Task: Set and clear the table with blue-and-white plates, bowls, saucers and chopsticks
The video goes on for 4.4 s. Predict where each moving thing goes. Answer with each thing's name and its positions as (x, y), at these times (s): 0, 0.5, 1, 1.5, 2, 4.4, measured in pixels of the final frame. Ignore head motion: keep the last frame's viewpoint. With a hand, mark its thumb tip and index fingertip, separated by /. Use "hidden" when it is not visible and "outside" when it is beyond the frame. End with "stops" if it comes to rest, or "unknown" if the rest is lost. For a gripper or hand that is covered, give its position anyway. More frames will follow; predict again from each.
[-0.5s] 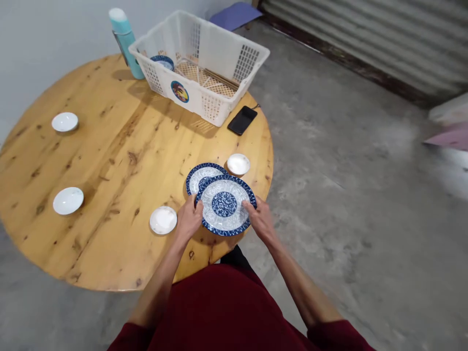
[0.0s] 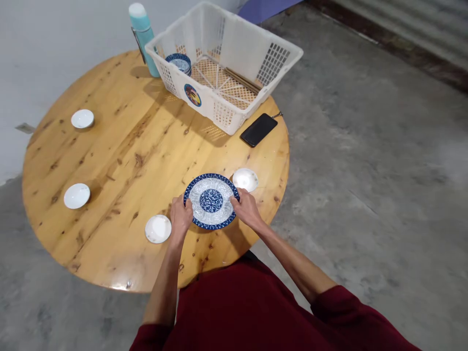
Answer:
blue-and-white patterned plate: (211, 201) (209, 201) (210, 200) (206, 200) (206, 206) (383, 119)
left hand: (187, 200)/(191, 203) (185, 200)/(186, 198) (187, 200)/(186, 194) (182, 196)/(178, 190) (193, 196)/(191, 195) (363, 96)/(351, 116)
right hand: (232, 197)/(230, 198) (230, 196)/(227, 193) (230, 195)/(229, 185) (227, 199)/(228, 192) (223, 202)/(223, 199) (396, 114)/(374, 121)

